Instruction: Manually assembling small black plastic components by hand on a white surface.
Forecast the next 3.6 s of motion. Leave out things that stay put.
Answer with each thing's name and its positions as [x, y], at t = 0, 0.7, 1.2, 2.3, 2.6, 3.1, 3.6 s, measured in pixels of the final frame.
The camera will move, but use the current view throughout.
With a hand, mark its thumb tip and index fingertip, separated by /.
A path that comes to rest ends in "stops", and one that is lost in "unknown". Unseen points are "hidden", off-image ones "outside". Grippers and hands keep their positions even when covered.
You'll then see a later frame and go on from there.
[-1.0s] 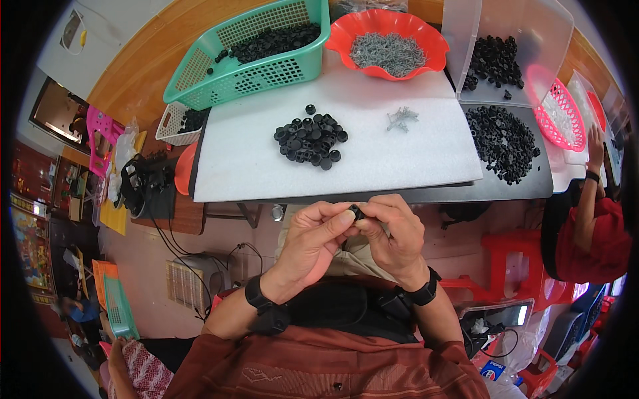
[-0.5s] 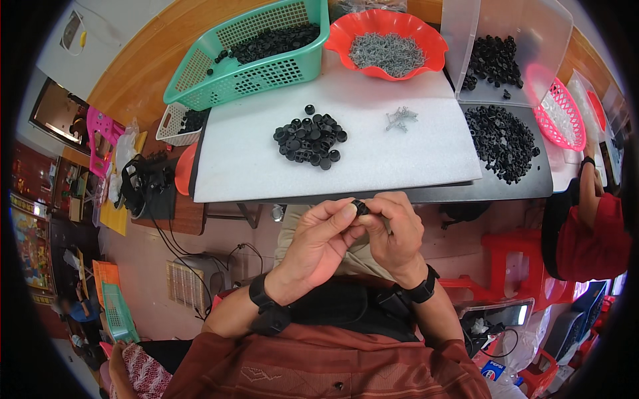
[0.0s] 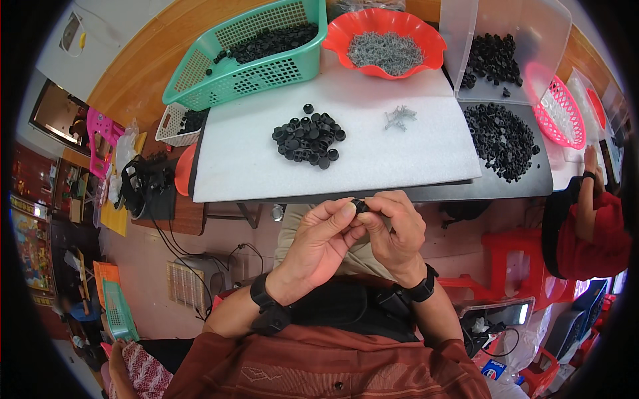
left hand: [344, 210]/[352, 203] [346, 214]/[354, 205] [351, 219]/[356, 206] stops
right hand: [356, 213]/[369, 200] [362, 212]/[372, 203] [365, 214]/[375, 205] [367, 213]/[378, 203] stops

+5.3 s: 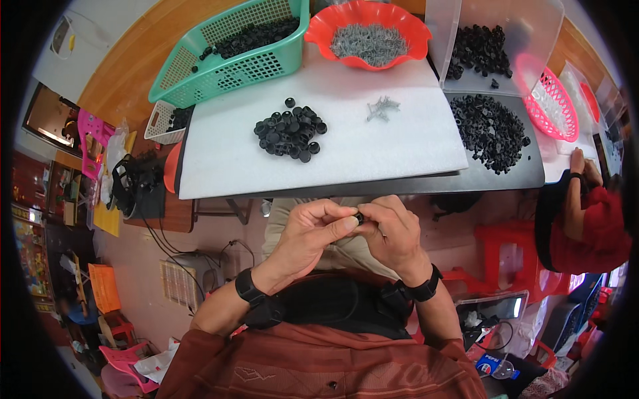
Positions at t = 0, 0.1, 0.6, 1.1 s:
small round black plastic cap: [358, 217] [359, 221] [356, 237] [327, 213]
left hand: [348, 222]/[353, 215] [349, 224]/[351, 215] [346, 240]/[348, 223] [323, 219]/[320, 204]
right hand: [353, 224]/[362, 208] [352, 226]/[361, 209] [351, 241]/[352, 228] [344, 242]/[345, 219]

